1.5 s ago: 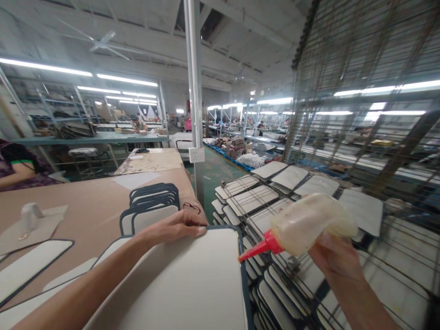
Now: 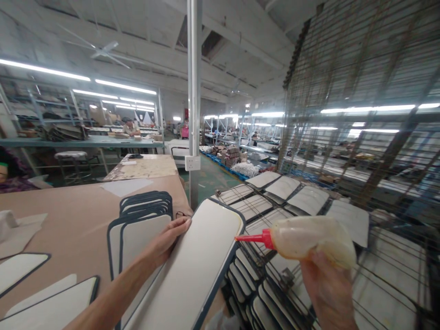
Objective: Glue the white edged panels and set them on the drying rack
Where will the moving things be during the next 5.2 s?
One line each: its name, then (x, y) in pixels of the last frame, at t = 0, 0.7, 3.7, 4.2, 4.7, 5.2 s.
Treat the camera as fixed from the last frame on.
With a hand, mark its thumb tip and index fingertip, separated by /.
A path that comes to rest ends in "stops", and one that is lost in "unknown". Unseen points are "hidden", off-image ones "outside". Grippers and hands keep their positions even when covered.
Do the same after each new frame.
glue squeeze bottle with red nozzle: (306, 240) (287, 233) (316, 256) (301, 252) (242, 231) (255, 232)
white panel with dark edging: (184, 275) (195, 269) hidden hidden (216, 210) (223, 220)
left hand: (195, 223)/(192, 228) (195, 216)/(200, 221) unknown
right hand: (312, 241)/(325, 231) (293, 234)/(298, 216) (317, 259)/(332, 249) (309, 256)/(303, 245) (253, 227)/(247, 222) (267, 228)/(261, 223)

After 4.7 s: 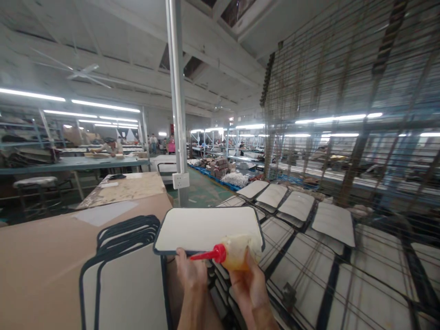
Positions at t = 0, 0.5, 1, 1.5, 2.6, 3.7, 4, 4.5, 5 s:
glue squeeze bottle with red nozzle: (238, 251) (250, 251) (288, 251) (289, 218) (308, 240) (293, 259) (291, 265) (286, 280) (287, 256)
white panel with dark edging: (208, 230) (217, 242) (187, 271) (169, 294) (186, 281) (195, 276) (195, 274) (201, 251) (205, 239)
left hand: (188, 239)/(193, 227) (192, 248)/(189, 230) (189, 239)/(194, 234) (170, 252)/(182, 241) (176, 254)/(186, 242) (188, 239)/(193, 229) (190, 234)/(194, 225) (191, 224)/(195, 218) (195, 218)/(196, 213)
right hand: (248, 246)/(242, 240) (262, 245)/(255, 240) (297, 245)/(287, 239) (297, 219)/(295, 204) (312, 240)/(318, 230) (294, 260)/(301, 243) (291, 264)/(307, 238) (287, 281)/(291, 258) (290, 258)/(292, 242)

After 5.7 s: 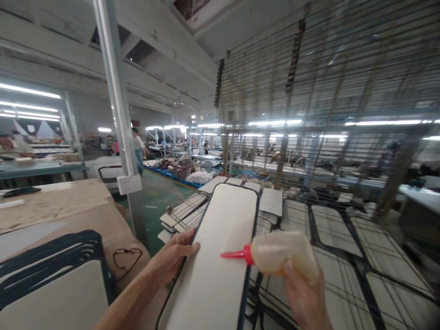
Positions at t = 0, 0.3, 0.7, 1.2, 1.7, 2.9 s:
glue squeeze bottle with red nozzle: (280, 254) (362, 264) outside outside (356, 290) outside
white panel with dark edging: (217, 257) (263, 282) (312, 319) (316, 311) (288, 257) (305, 266)
left hand: (204, 246)/(211, 228) (250, 268)/(254, 249) (297, 300)/(295, 269) (294, 294)/(290, 265) (274, 251)/(276, 235) (286, 254)/(295, 240)
right hand: (280, 265)/(287, 244) (364, 277)/(370, 252) outside outside (379, 283)/(376, 256) outside

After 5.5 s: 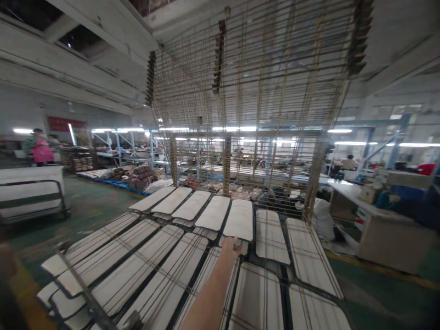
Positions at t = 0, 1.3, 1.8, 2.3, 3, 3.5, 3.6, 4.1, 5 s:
glue squeeze bottle with red nozzle: hidden hidden hidden (67, 302) outside outside outside outside outside

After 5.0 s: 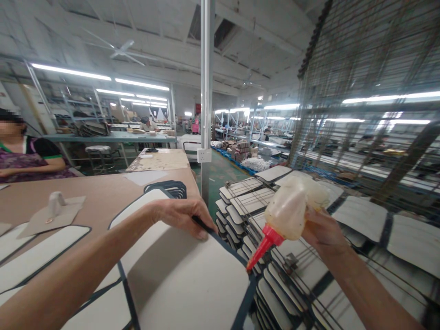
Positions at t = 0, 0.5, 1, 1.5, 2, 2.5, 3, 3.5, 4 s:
glue squeeze bottle with red nozzle: (292, 207) (302, 210) (296, 215) (290, 221) (290, 231) (294, 234) (305, 231) (288, 217) (270, 219)
white panel with dark edging: (179, 270) (173, 274) (161, 279) (152, 282) (152, 280) (156, 272) (180, 257) (196, 246) (190, 254)
left hand: (211, 243)/(220, 244) (208, 235)/(203, 244) (199, 232)/(195, 244) (189, 231)/(197, 237) (187, 230)/(191, 237) (185, 222)/(186, 228) (190, 214)/(188, 217) (195, 211)/(191, 217) (191, 210)/(189, 215)
right hand: (302, 205)/(298, 188) (311, 209)/(309, 190) (302, 211)/(303, 199) (295, 217)/(296, 203) (296, 227)/(295, 212) (298, 232)/(298, 210) (306, 229)/(319, 219) (289, 215)/(295, 212) (272, 217)/(278, 208)

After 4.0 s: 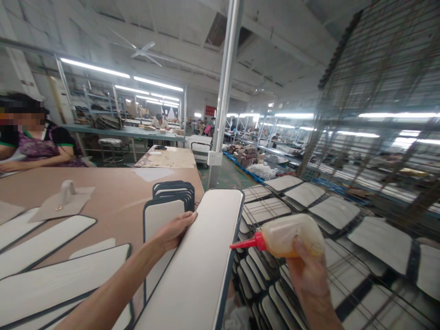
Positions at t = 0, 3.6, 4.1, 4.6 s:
glue squeeze bottle with red nozzle: (290, 237) (258, 247) (262, 256) (323, 219)
white panel with dark edging: (199, 264) (227, 227) (206, 243) (181, 255)
left hand: (202, 215)/(199, 221) (188, 260)/(187, 220) (211, 217)/(216, 215) (187, 224)/(197, 208)
right hand: (295, 235)/(299, 226) (267, 244)/(259, 238) (277, 251)/(264, 245) (330, 220)/(331, 209)

